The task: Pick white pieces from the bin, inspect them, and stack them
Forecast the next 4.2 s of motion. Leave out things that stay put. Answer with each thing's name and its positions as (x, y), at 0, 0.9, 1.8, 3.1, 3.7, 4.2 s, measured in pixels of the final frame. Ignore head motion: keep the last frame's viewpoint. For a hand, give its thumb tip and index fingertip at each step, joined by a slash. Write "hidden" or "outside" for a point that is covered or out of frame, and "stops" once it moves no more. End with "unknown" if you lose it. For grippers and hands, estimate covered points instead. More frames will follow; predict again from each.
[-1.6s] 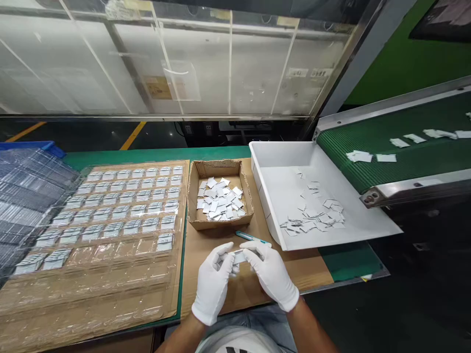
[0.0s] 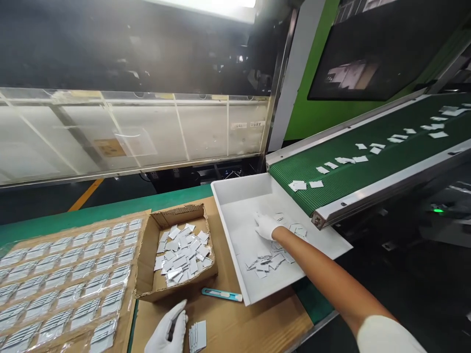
small white rectangular piece: hidden hidden hidden hidden (246, 236) (210, 343)
left hand: (183, 315)/(183, 304) (183, 315)/(184, 303) (184, 319)/(187, 305) (186, 317)/(189, 304) (190, 322)/(192, 309) (210, 324)/(214, 319)
right hand: (251, 227)/(250, 221) (252, 241)/(252, 237) (250, 244)/(255, 244) unknown

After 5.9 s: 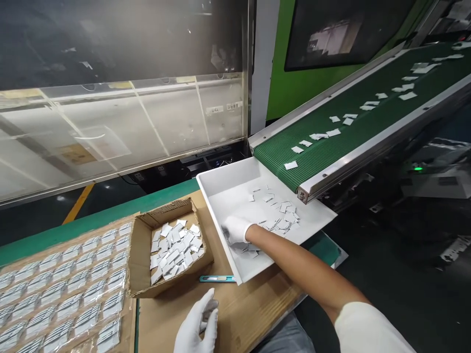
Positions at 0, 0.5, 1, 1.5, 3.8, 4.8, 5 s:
small white rectangular piece: hidden hidden (225, 240) (214, 313) (201, 316) stops
small white rectangular piece: hidden hidden hidden hidden (231, 230) (197, 315) (200, 316)
left hand: (215, 311)/(213, 293) (213, 317)/(213, 298) (206, 315)/(211, 299) (201, 309)/(206, 315) (211, 323)/(214, 309) (186, 306)/(190, 317) (189, 309)/(193, 321)
right hand: (225, 241)/(226, 235) (227, 232)/(227, 226) (224, 241)/(221, 245) (207, 322)/(206, 301) (229, 232)/(226, 238) (202, 321)/(202, 299) (205, 320)/(203, 301)

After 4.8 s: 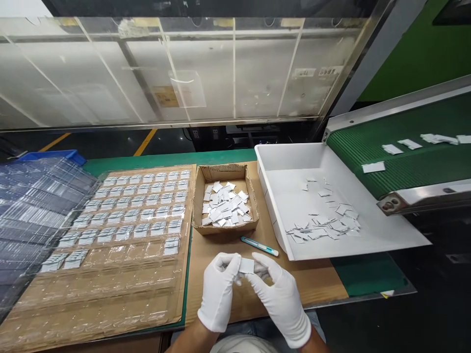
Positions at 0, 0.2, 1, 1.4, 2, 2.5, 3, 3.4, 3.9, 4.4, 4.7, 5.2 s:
small white rectangular piece: (247, 266) (250, 268) (254, 269) (255, 270) (247, 244) hidden hidden hidden hidden hidden hidden hidden
small white rectangular piece: hidden hidden hidden hidden hidden hidden hidden hidden (295, 214) (271, 263) (251, 262) (258, 278)
left hand: (240, 254)/(239, 264) (243, 258)/(242, 268) (246, 261)/(248, 261) (247, 261)/(250, 262) (243, 238)/(238, 237) (236, 241)/(236, 227) (231, 255)/(230, 246) (228, 252)/(226, 243) (226, 250)/(225, 241) (254, 267)/(252, 258) (254, 257)/(254, 266) (253, 269)/(253, 269)
right hand: (250, 272)/(251, 256) (253, 273)/(252, 257) (256, 276)/(255, 263) (258, 277)/(256, 265) (261, 277)/(267, 259) (325, 219)/(321, 210) unknown

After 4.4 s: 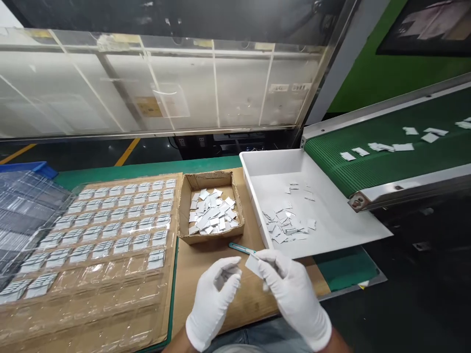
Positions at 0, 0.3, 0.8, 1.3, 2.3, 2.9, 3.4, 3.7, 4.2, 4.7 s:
small white rectangular piece: (255, 266) (237, 267) (244, 283) (243, 281) (243, 284) (245, 286) (246, 285) (245, 285) (244, 286) (244, 292)
left hand: (239, 272)/(238, 263) (239, 262)/(240, 271) (238, 274)/(239, 275) (233, 273)/(239, 276) (234, 273)/(240, 278) stops
right hand: (259, 260)/(252, 256) (244, 279)/(241, 254) (243, 290)/(242, 274) (241, 291)/(242, 274) (242, 294)/(241, 276) (243, 296)/(243, 275) (245, 294)/(244, 273) (245, 295)/(243, 273) (243, 295)/(243, 273) (244, 303)/(243, 286)

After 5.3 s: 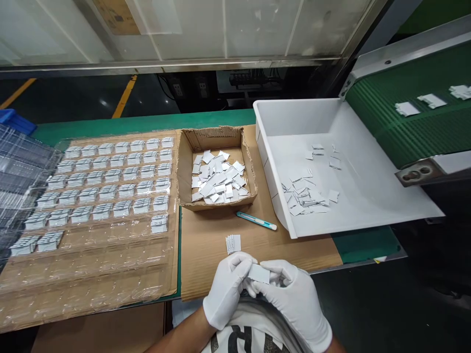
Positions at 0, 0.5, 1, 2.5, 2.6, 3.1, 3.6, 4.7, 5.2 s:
small white rectangular piece: (259, 274) (261, 276) (265, 283) (260, 270) (260, 267) (263, 268) (265, 283) (259, 276) (258, 275)
left hand: (256, 263)/(255, 267) (263, 271)/(257, 274) (257, 280)/(267, 283) (252, 258)/(255, 247) (251, 254)/(256, 247) (255, 258)/(264, 265) (272, 282)/(264, 285) (252, 262)/(266, 260) (252, 262)/(266, 259)
right hand: (255, 282)/(255, 271) (255, 283)/(255, 273) (266, 266)/(263, 269) (258, 275)/(258, 263) (259, 273)/(259, 261) (258, 276)/(263, 260) (261, 287)/(259, 276) (260, 285)/(262, 269) (260, 285)/(262, 268)

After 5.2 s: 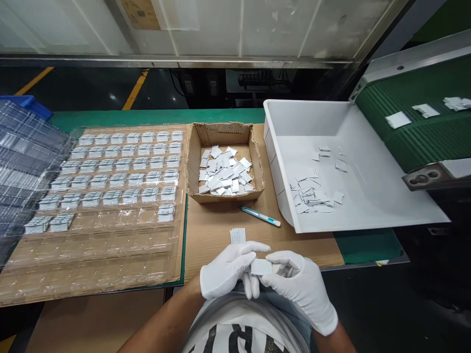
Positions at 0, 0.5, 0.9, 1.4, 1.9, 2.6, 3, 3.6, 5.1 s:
small white rectangular piece: (261, 267) (262, 264) (262, 255) (259, 256) (260, 261) (266, 262) (267, 264) (266, 262) (245, 237)
left hand: (258, 252)/(270, 252) (257, 251)/(268, 249) (264, 255)/(260, 252) (260, 249)/(256, 241) (257, 254)/(255, 249) (269, 250)/(273, 250) (273, 251)/(272, 253) (270, 249)/(271, 252) (238, 242)/(239, 234)
right hand: (263, 277)/(265, 262) (263, 273)/(267, 261) (262, 262)/(266, 252) (254, 265)/(254, 247) (248, 266)/(256, 244) (252, 264)/(269, 257) (251, 265)/(271, 260) (251, 264)/(269, 258) (242, 242)/(245, 225)

